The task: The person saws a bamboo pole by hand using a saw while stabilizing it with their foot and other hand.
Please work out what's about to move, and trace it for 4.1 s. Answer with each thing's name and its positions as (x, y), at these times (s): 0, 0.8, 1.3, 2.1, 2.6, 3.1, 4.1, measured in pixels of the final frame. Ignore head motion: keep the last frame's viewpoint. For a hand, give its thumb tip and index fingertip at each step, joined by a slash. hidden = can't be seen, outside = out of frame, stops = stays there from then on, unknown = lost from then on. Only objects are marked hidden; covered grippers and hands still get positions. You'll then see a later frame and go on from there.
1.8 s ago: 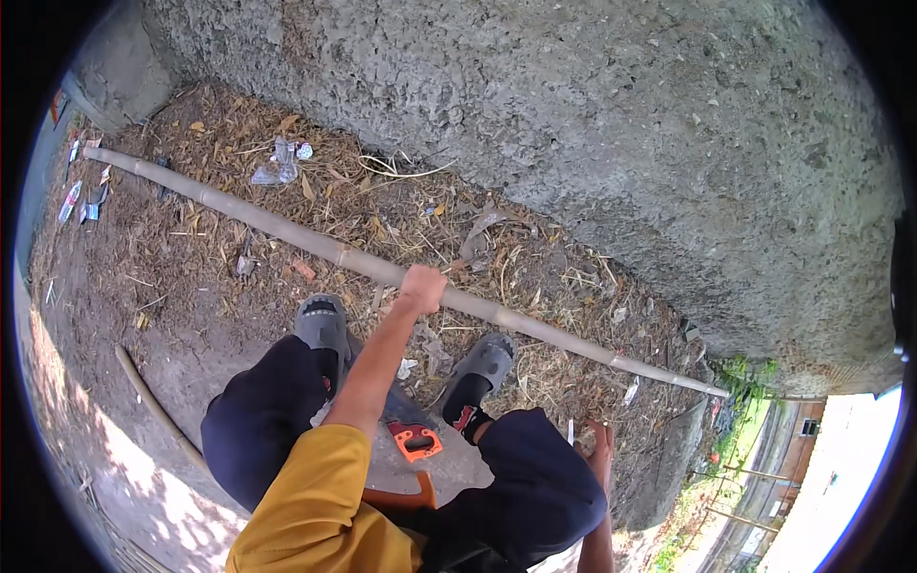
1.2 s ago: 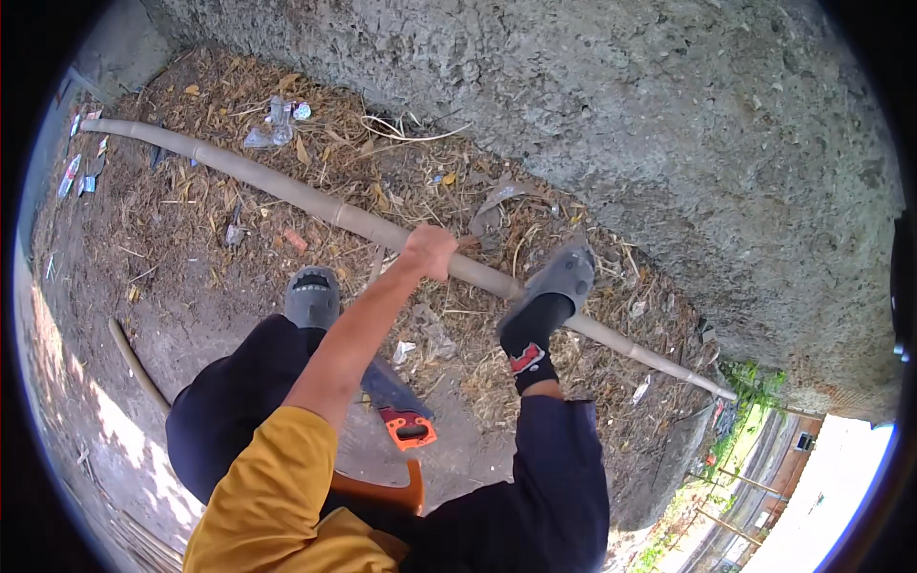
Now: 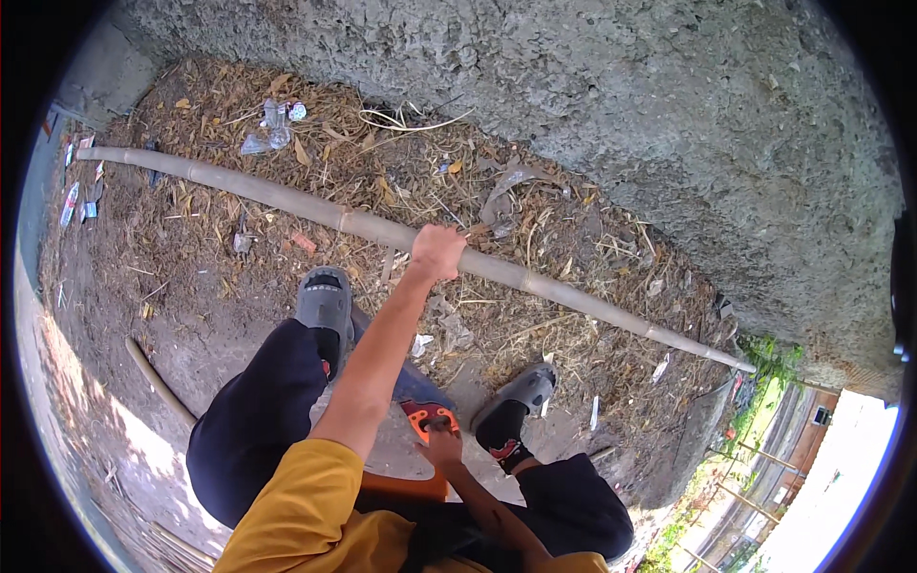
hand saw with orange handle: (410, 390) (428, 391) (556, 440) (546, 341) (540, 340) (537, 334) (536, 323)
right hand: (418, 440)/(430, 427) (433, 441)/(439, 429) (544, 504)/(548, 494) (512, 414)/(512, 404) (494, 411)/(500, 397) (495, 412)/(493, 400) (489, 403)/(489, 396)

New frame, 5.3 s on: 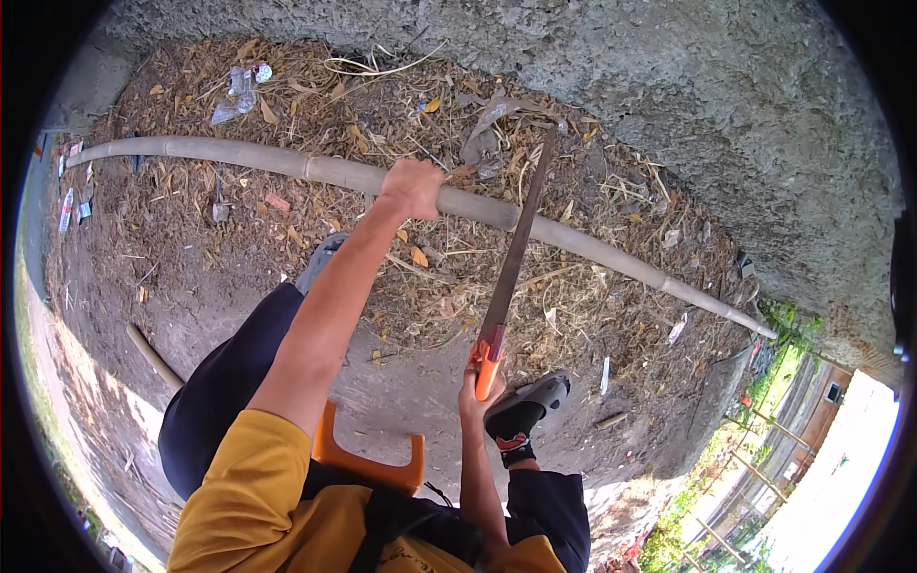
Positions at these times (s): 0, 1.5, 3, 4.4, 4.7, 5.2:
hand saw with orange handle: (512, 272) (508, 303) (505, 335) (498, 312) (526, 255) (526, 248)
right hand: (473, 364)/(471, 359) (480, 381)/(483, 368) (475, 411)/(478, 394) (473, 380)/(476, 363) (493, 347)/(496, 335) (490, 344)/(491, 331)

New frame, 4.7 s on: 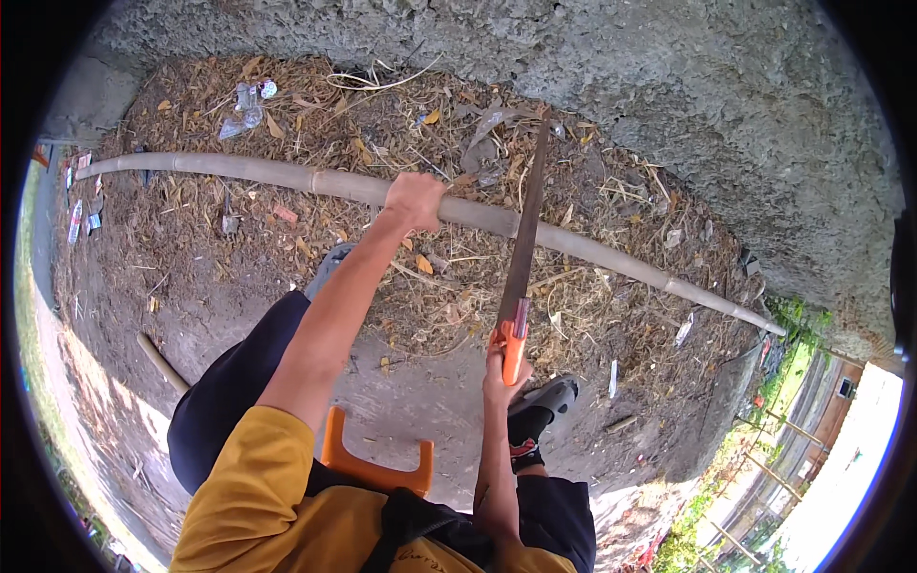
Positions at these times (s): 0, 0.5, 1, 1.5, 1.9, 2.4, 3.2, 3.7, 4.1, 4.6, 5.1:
hand saw with orange handle: (523, 258) (523, 251) (524, 245) (526, 249) (514, 252) (508, 256) (504, 281) (506, 279) (514, 249) stops
left hand: (428, 215)/(431, 197) (427, 212)/(429, 194) (428, 211)/(430, 194) (428, 208)/(429, 191) (419, 208)/(420, 194) (449, 211)/(464, 186) (455, 210)/(463, 191) (453, 210)/(461, 193) (452, 215)/(460, 197) (453, 216)/(462, 197) (456, 209)/(465, 193)
right hand: (494, 350)/(497, 337) (491, 347)/(492, 335) (491, 340)/(492, 330) (495, 338)/(491, 340) (486, 338)/(488, 323) (481, 345)/(482, 335) (477, 369)/(476, 361) (475, 374)/(478, 384) (486, 345)/(486, 337) stops

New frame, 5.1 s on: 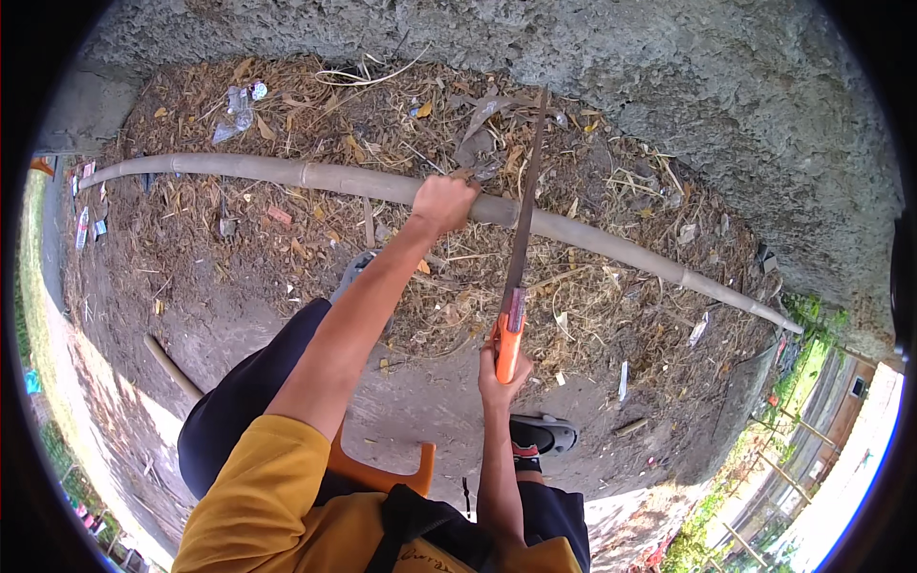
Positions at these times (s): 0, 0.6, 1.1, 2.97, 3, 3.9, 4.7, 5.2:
hand saw with orange handle: (520, 244) (516, 260) (523, 248) (525, 231) (523, 235) (516, 283) (508, 295) (512, 300)
right hand: (489, 345)/(491, 347) (474, 358)/(475, 365) (485, 349)/(483, 351) (490, 337)/(489, 335) (492, 333)/(491, 330) (486, 380)/(486, 376) (483, 388)/(486, 370) (487, 396)/(487, 389)

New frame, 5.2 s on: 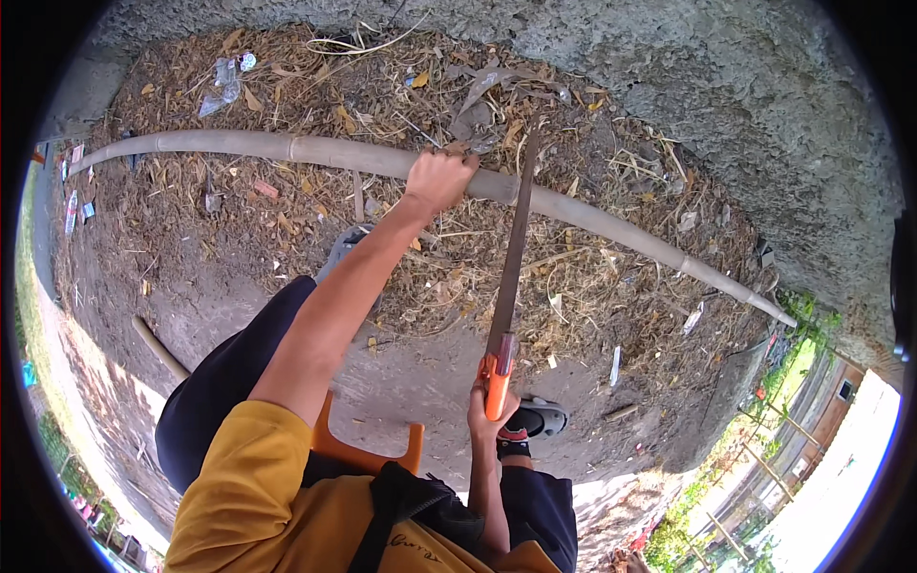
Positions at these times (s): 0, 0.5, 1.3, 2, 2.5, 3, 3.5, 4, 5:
long bamboo pole: (458, 178) (458, 176) (464, 175) (461, 167) (462, 158) (455, 160) (459, 154) (463, 153) (474, 158)
hand saw with orange handle: (509, 281) (510, 278) (490, 297) (566, 352) (539, 347) (544, 328) (513, 259) (510, 267) (519, 249)
right hand: (479, 380)/(479, 372) (479, 374)/(483, 364) (457, 383)/(463, 393) (530, 457)/(528, 461) (518, 468)/(520, 453) (514, 446)/(516, 437) (484, 358)/(488, 345) (478, 368)/(478, 358) (478, 326)/(480, 337)

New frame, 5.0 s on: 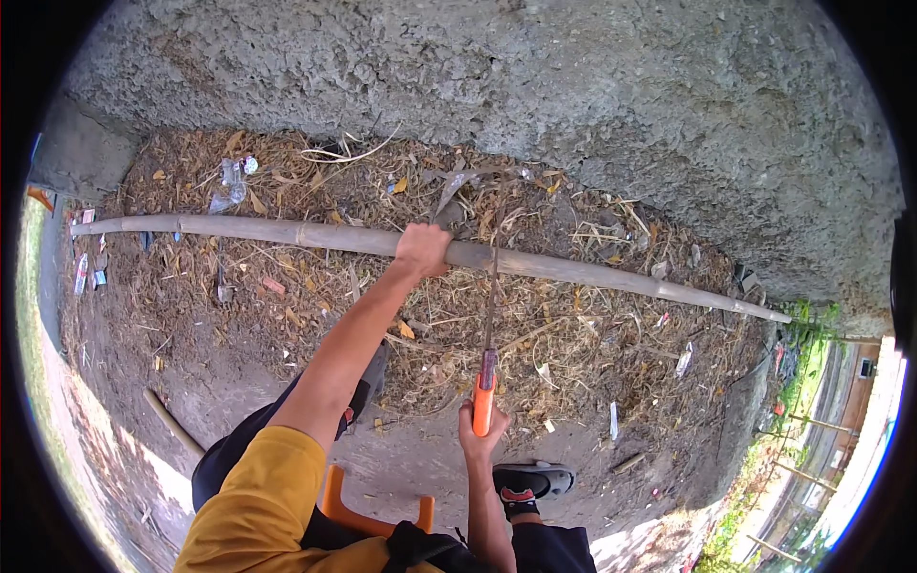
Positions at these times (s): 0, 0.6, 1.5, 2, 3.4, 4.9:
long bamboo pole: (441, 251) (413, 276) (423, 301) stops
hand saw with orange handle: (490, 327) (459, 335) (476, 347) (479, 345) (474, 401) (467, 398)
left hand: (438, 262)/(439, 244) (412, 281)/(420, 258) (417, 312)/(420, 293) (422, 307)/(425, 286) (420, 307)/(423, 286) (414, 305)/(419, 286)
right hand: (463, 398)/(467, 408) (425, 441)/(436, 435) (453, 433)/(454, 434) (453, 438)/(454, 435) (454, 492)/(455, 478) (446, 481)/(447, 481)

